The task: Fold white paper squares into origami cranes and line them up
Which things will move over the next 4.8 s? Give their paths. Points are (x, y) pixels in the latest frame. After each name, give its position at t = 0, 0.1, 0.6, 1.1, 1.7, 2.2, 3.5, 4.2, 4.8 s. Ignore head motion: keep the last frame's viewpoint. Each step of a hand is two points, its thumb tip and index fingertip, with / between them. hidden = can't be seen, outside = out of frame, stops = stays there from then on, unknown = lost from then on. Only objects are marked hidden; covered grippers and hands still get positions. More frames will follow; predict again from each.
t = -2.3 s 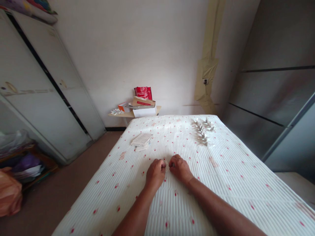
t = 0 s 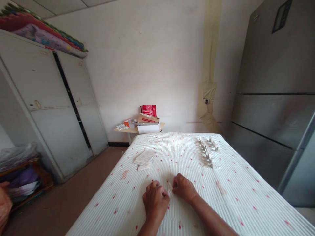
folded white origami paper: (169, 188) (170, 188) (170, 188) (170, 188) (171, 190) (171, 191) (167, 180) (167, 185) (164, 184)
left hand: (164, 196)/(166, 197) (163, 196)/(165, 197) (163, 195)/(165, 196) (164, 196)/(165, 196) (165, 198)/(169, 192) (166, 196)/(170, 196) (163, 185)/(163, 181) (166, 187)/(164, 179) (165, 185)/(163, 181)
right hand: (177, 189)/(174, 189) (177, 188)/(174, 188) (178, 192)/(174, 190) (177, 193)/(174, 189) (181, 191)/(168, 185) (180, 190)/(169, 187) (170, 185)/(171, 189) (169, 189)/(169, 188) (169, 190)/(165, 187)

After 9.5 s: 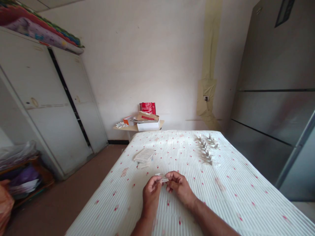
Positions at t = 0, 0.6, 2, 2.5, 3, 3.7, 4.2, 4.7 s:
left hand: (161, 180)/(161, 179) (162, 180)/(161, 182) (164, 181)/(164, 186) (163, 180)/(162, 180) (164, 184)/(164, 180) (162, 185)/(164, 180) (161, 180)/(161, 179) (160, 180)/(161, 180)
right hand: (168, 184)/(167, 179) (167, 184)/(167, 180) (167, 179)/(169, 183) (167, 181)/(167, 173) (170, 177)/(169, 174) (168, 183)/(167, 173) (167, 186)/(166, 175) (167, 186)/(166, 178)

